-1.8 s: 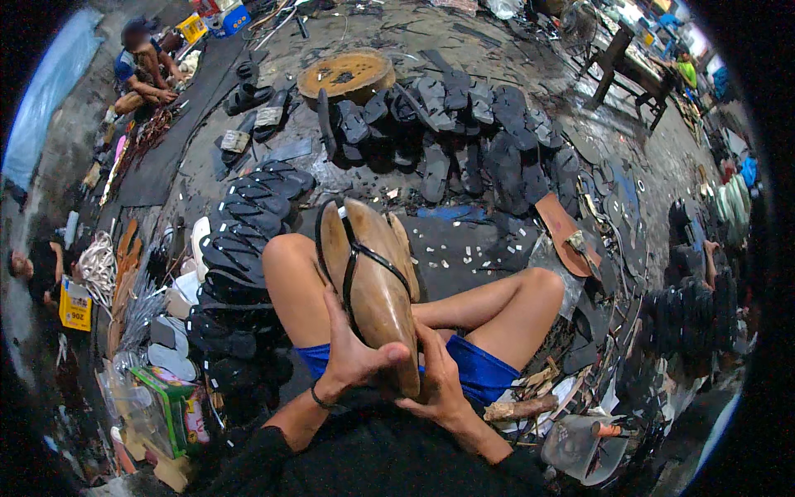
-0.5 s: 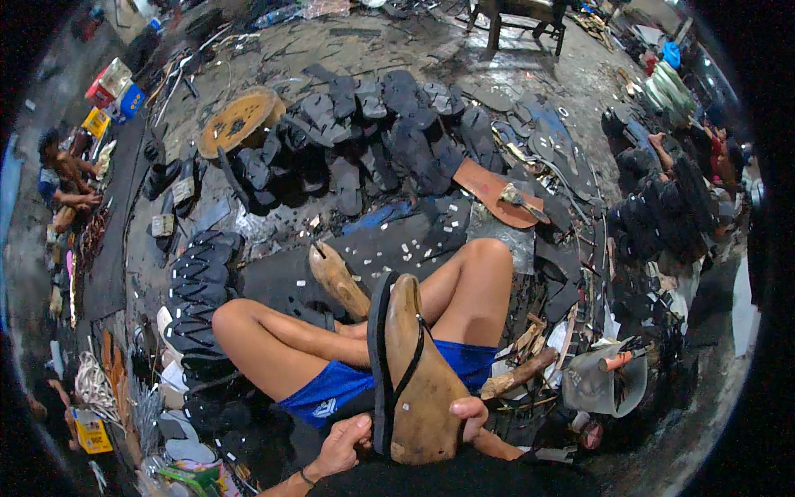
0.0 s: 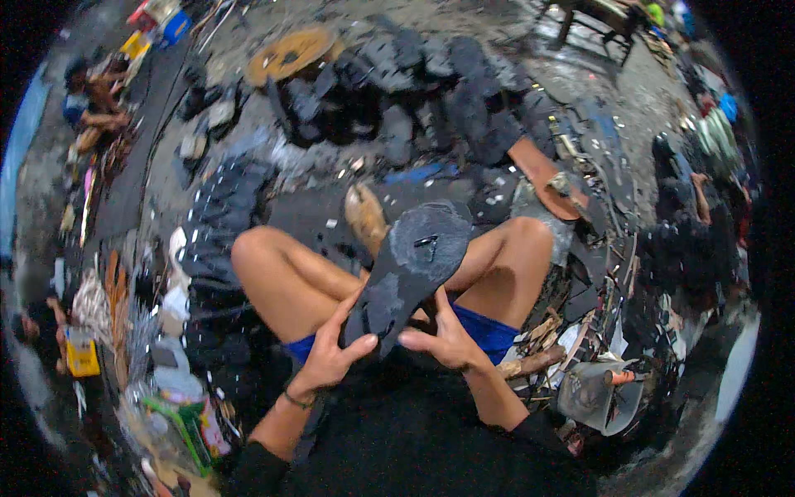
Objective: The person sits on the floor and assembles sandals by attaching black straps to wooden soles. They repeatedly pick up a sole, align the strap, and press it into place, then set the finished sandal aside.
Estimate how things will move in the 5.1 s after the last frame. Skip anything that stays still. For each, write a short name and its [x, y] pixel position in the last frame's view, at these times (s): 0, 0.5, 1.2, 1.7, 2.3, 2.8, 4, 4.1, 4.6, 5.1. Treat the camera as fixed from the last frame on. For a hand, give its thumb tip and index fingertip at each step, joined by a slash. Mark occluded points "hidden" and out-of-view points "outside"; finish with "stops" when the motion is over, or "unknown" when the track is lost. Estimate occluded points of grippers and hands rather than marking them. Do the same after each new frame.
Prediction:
wooden shoe last: [420, 313] [410, 293] [396, 264] [408, 194] stops
wooden shoe last: [365, 217] [365, 217] [365, 217] [365, 217] [365, 217] [365, 217] [365, 217] [365, 217] [365, 217] [403, 243]
black thong sandal: [404, 276] [397, 300] [280, 228] [367, 272] [355, 268] hidden hidden hidden hidden hidden
black thong sandal: hidden hidden hidden hidden hidden hidden [367, 366] [369, 374] [326, 323] [337, 299]
left hand: [377, 344]/[364, 297] [369, 345]/[362, 316] [236, 206]/[289, 183] [343, 243]/[385, 234] [353, 298]/[368, 269] [212, 357]/[191, 359] [363, 379]/[365, 346] [360, 385]/[364, 356] [334, 340]/[327, 325] [338, 299]/[354, 284]
right hand: [401, 341]/[416, 281] [378, 350]/[404, 297] [423, 297]/[428, 259] [374, 220]/[366, 187] [365, 248]/[347, 214] [382, 159]/[400, 152] [401, 374]/[389, 336] [401, 378]/[382, 345] [369, 312]/[366, 277] [429, 268]/[423, 248]

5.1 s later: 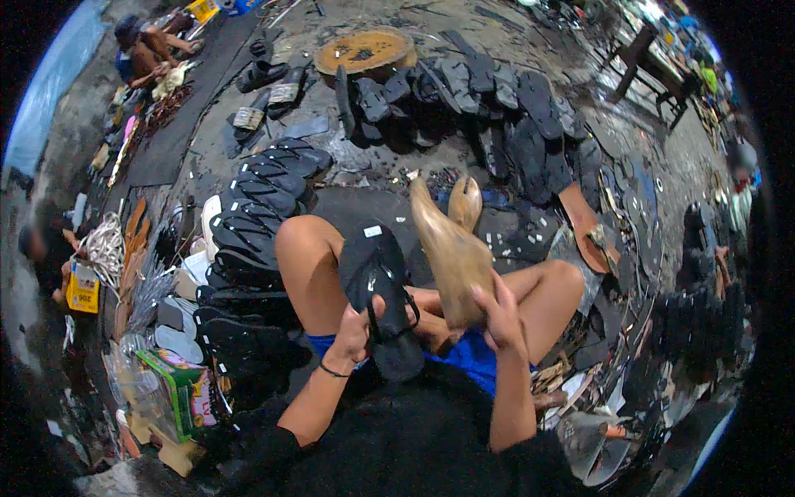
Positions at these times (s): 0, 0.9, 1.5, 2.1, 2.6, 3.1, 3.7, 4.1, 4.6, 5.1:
wooden shoe last: [452, 258] [372, 283] [400, 274] [378, 314] [370, 279] [462, 350] [476, 344] [446, 333] hidden hidden
black thong sandal: [380, 298] [343, 270] [376, 239] [398, 289] [389, 250] [432, 320] [443, 307] [425, 308] [432, 319] [433, 322]
left hand: [384, 298]/[398, 287] [347, 281]/[376, 270] [374, 274]/[375, 255] [403, 355]/[402, 315] [391, 360]/[398, 301] [403, 353]/[408, 346] [396, 368]/[406, 346] [392, 363]/[393, 322] [392, 345]/[400, 334] [397, 363]/[399, 343]
right hand: [473, 288]/[469, 268] [389, 338]/[415, 301] [393, 350]/[429, 298] [410, 367]/[394, 353] [423, 358]/[409, 313] [434, 384]/[432, 338] [450, 394]/[455, 335] [390, 362]/[429, 314] [401, 373]/[419, 326] [404, 375]/[422, 329]

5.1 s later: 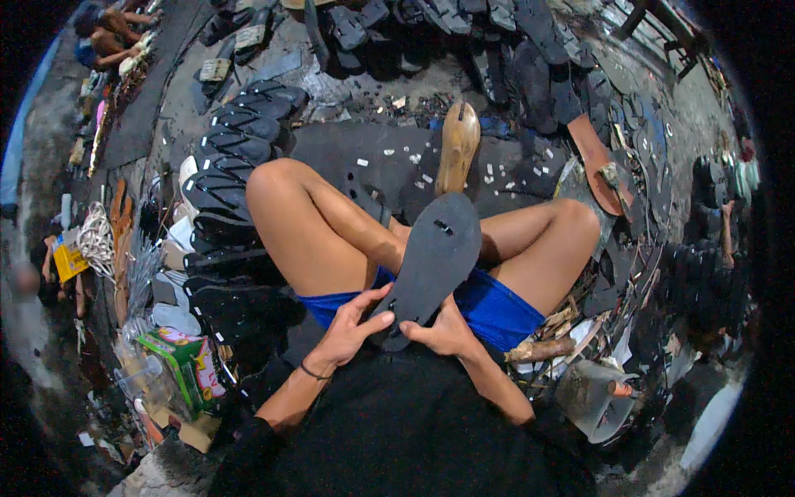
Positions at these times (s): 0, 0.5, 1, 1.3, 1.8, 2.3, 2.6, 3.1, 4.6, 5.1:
wooden shoe last: [457, 148] [457, 148] [457, 148] [457, 148] [457, 148] [457, 148] [457, 148] [457, 148] [374, 270] [378, 210]
wooden shoe last: hidden hidden [414, 212] [424, 137] stops
black thong sandal: [430, 267] [415, 248] [293, 142] [361, 217] [212, 229] hidden hidden hidden hidden hidden
black thong sandal: hidden hidden hidden hidden hidden [566, 40] [382, 218] [414, 336] [339, 261] [366, 180]
left hand: [393, 317]/[394, 292] [378, 321]/[376, 268] [261, 131]/[316, 134] [321, 185]/[392, 175] [222, 262]/[199, 245] [275, 214]/[250, 188] [371, 210]/[344, 167] [403, 344]/[423, 306] [321, 254]/[375, 234] [368, 251]/[375, 202]
right hand: [401, 329]/[418, 275] [408, 327]/[445, 250] [437, 248]/[446, 216] [429, 175]/[436, 143] [482, 76]/[495, 63] [564, 68]/[573, 56] [441, 281]/[453, 236] [466, 358]/[432, 322] [385, 332]/[406, 281] [387, 294]/[407, 239]

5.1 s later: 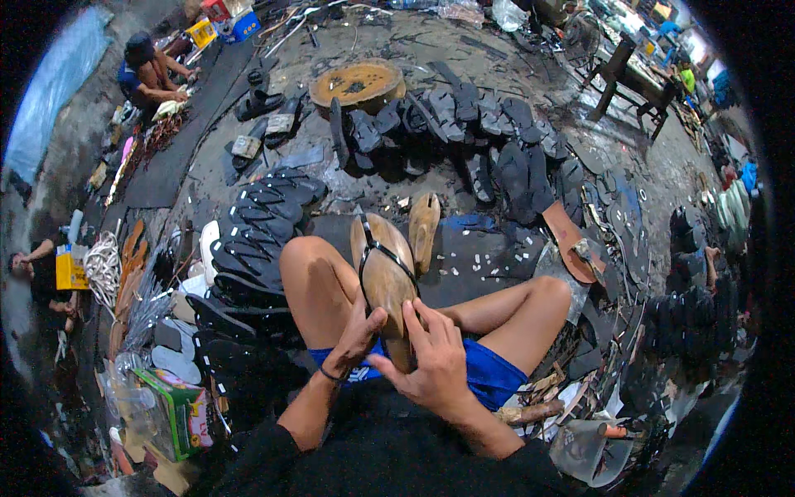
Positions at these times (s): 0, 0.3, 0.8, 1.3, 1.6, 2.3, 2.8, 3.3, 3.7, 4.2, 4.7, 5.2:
wooden shoe last: [386, 286] [381, 306] [376, 348] [409, 357] [429, 362] [470, 370] [473, 387] [440, 354] [431, 325] [419, 286] [462, 258] [459, 245]
black thong sandal: [383, 258] [404, 288] [403, 326] [416, 343] [409, 299] [447, 344] [447, 361] [432, 319] [430, 339] [385, 276] [385, 258] [424, 257]
left hand: [381, 311]/[385, 280] [347, 321]/[394, 296] [336, 365]/[374, 323] unknown
right hand: [394, 345]/[412, 301] [401, 373]/[426, 299] [422, 367]/[414, 346] [429, 397]/[409, 398] [422, 366]/[421, 340] [514, 380]/[464, 343] [519, 398]/[474, 370] [422, 366]/[445, 317] [402, 380]/[432, 335] [421, 346]/[449, 300] [467, 291]/[481, 268] [434, 215]/[434, 196]

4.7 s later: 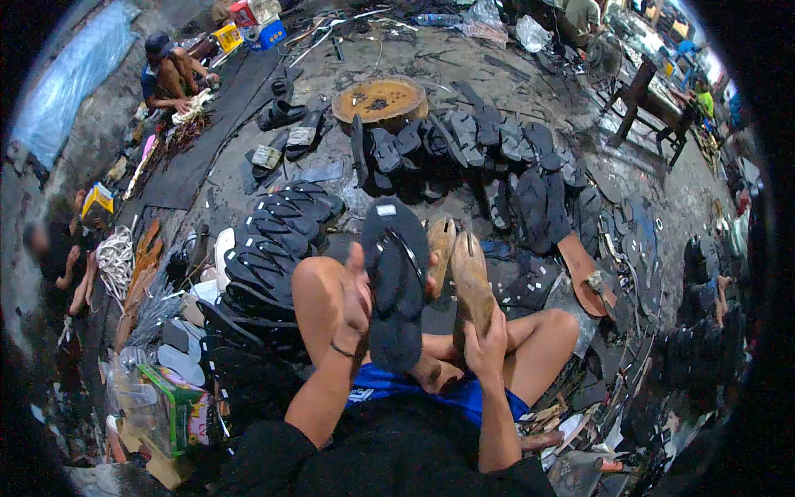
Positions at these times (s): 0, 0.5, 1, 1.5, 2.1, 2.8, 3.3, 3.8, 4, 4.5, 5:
wooden shoe last: [472, 286] [470, 272] [468, 260] [468, 260] [468, 260] [468, 260] [470, 251] [457, 338] [405, 365] [389, 326] [409, 318]
black thong sandal: [395, 283] [434, 283] [322, 179] stops
black thong sandal: [359, 149] [359, 149] [359, 149] [334, 147] [439, 397] [416, 410] [400, 344] [391, 326] [378, 298] [373, 300] [405, 292]
left hand: [354, 242]/[410, 239] [422, 296]/[428, 285] [347, 176]/[340, 174] [330, 170]/[330, 164] [408, 408]/[421, 371] [383, 430]/[396, 409] [391, 348]/[382, 316] [372, 302]/[403, 299] [352, 308]/[397, 304] [352, 316]/[395, 308] [377, 339]/[410, 313]
right hand: [473, 321]/[490, 299] [445, 244]/[447, 224] [448, 304]/[454, 291] [449, 309]/[461, 296] [442, 409]/[442, 374] [437, 436]/[418, 410] [455, 275]/[476, 255] [488, 359]/[464, 349] [416, 407]/[434, 373] [391, 370]/[415, 336] [412, 365]/[434, 314]

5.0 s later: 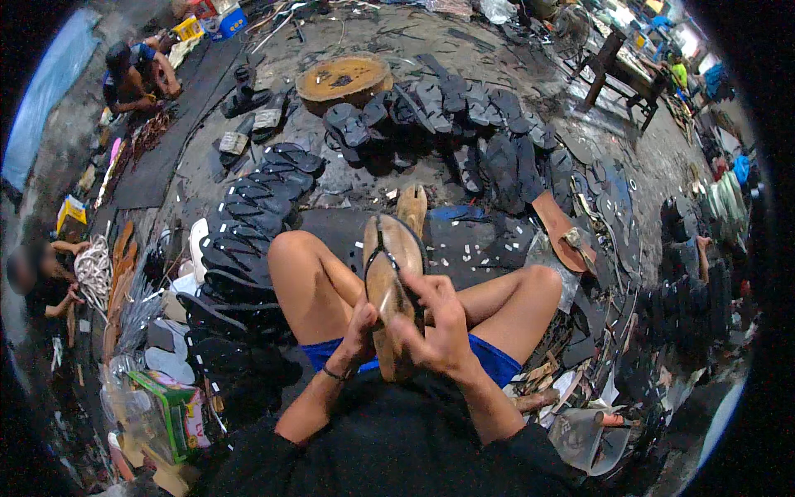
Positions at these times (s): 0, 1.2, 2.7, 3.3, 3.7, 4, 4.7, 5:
wooden shoe last: [391, 286] [380, 352] hidden [419, 314] [418, 284] [449, 245] [442, 215] [442, 215]
black thong sandal: [388, 252] [420, 318] [418, 308] [393, 286] [376, 238] [364, 229] [321, 173] [284, 154]
left hand: [363, 305]/[393, 279] [364, 436]/[375, 334] [383, 361]/[377, 322] [365, 356]/[372, 322] [342, 205]/[392, 205] [316, 185]/[383, 181] [323, 182]/[322, 178] [341, 143]/[341, 155]
right hand: [401, 329]/[418, 274] [404, 390]/[391, 374] [395, 358]/[429, 316] [400, 359]/[433, 310] [433, 330]/[455, 284] [455, 276]/[470, 252] [436, 234]/[443, 219] [424, 258]/[432, 245]

